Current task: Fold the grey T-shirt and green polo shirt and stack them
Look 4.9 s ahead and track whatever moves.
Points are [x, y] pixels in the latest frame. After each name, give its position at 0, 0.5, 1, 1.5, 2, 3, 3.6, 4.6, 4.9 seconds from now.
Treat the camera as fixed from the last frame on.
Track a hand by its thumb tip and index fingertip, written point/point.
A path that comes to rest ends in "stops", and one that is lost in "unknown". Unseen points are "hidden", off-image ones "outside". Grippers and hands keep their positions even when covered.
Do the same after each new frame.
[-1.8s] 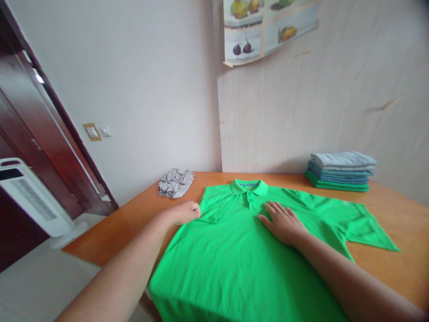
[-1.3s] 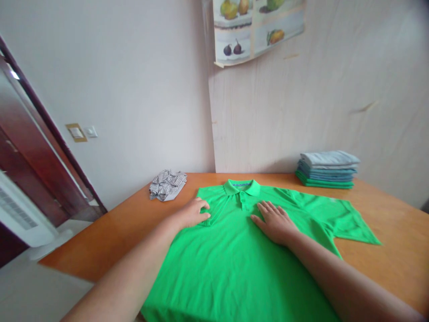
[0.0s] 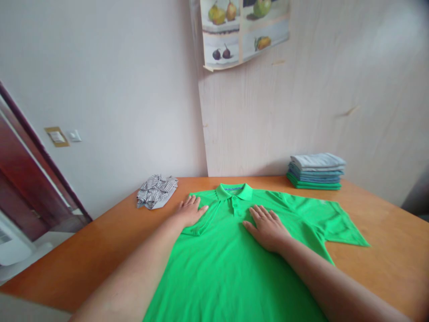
left hand: [208, 207]/[200, 199] [221, 211]/[217, 200] [214, 195]/[214, 191] [221, 193]/[216, 188] [241, 198]/[234, 191] [239, 219]/[237, 210] [242, 223]/[241, 216] stops

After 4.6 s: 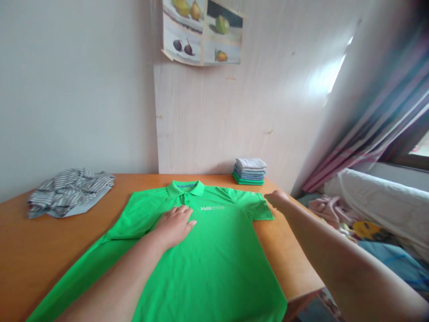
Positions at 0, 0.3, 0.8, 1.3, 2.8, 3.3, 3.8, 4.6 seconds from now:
green polo shirt: [191, 258] [191, 255] [191, 257] [189, 256] [188, 255] [190, 244] stops
left hand: [194, 222]/[193, 214] [194, 222]/[193, 213] [194, 222]/[193, 213] [194, 223]/[192, 213] [195, 223]/[195, 215] [195, 224]/[194, 215] [191, 216]/[191, 205] unknown

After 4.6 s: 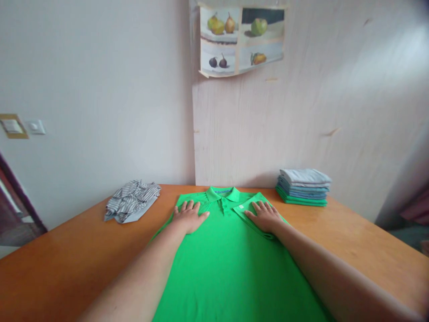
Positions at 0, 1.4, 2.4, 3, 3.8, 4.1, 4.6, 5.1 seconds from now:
green polo shirt: [227, 256] [227, 256] [227, 256] [210, 284] [217, 298] outside outside outside
right hand: [245, 212]/[253, 204] [286, 269]/[281, 246] outside unknown

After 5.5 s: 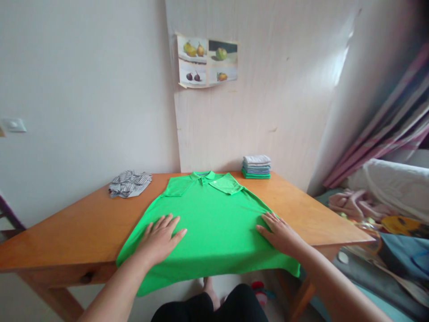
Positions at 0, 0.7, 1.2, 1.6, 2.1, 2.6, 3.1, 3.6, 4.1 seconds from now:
left hand: [184, 232]/[178, 218] [176, 228]/[169, 218] [173, 229]/[168, 219] [169, 234]/[163, 223] [169, 235]/[163, 222] [171, 227]/[165, 219] [177, 221]/[173, 213] stops
right hand: [258, 228]/[262, 218] [253, 220]/[257, 211] [253, 221]/[257, 211] [251, 223]/[254, 213] [251, 222]/[255, 212] [251, 213]/[253, 208] [243, 200]/[245, 194] [243, 195]/[246, 192] [242, 195]/[245, 192]

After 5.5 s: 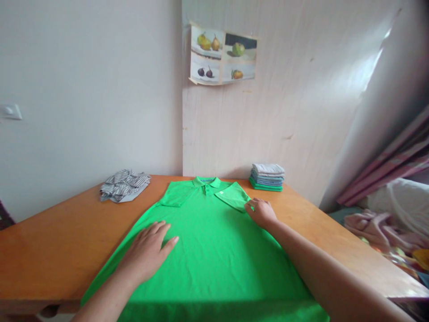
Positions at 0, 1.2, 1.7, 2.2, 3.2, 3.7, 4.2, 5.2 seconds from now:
green polo shirt: [208, 241] [211, 245] [211, 245] [211, 245] [216, 281] [211, 274] [204, 261] [207, 214]
left hand: [175, 241]/[169, 227] [176, 240]/[170, 228] [141, 251]/[144, 240] [81, 317]/[82, 311] outside unknown
right hand: [247, 206]/[247, 208] [238, 235]/[239, 219] [278, 270]/[269, 252] [336, 320]/[323, 311] outside/[366, 299] unknown

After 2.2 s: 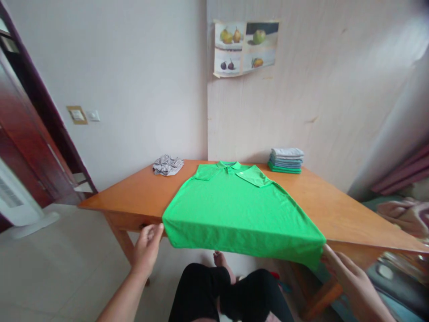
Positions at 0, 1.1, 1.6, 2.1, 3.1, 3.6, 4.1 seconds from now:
green polo shirt: [233, 207] [236, 220] [233, 207] [229, 191] [229, 184] [228, 190] [228, 188]
left hand: [161, 226]/[159, 227] [141, 250]/[146, 230] unknown
right hand: [324, 252]/[318, 251] [361, 264]/[351, 239] unknown

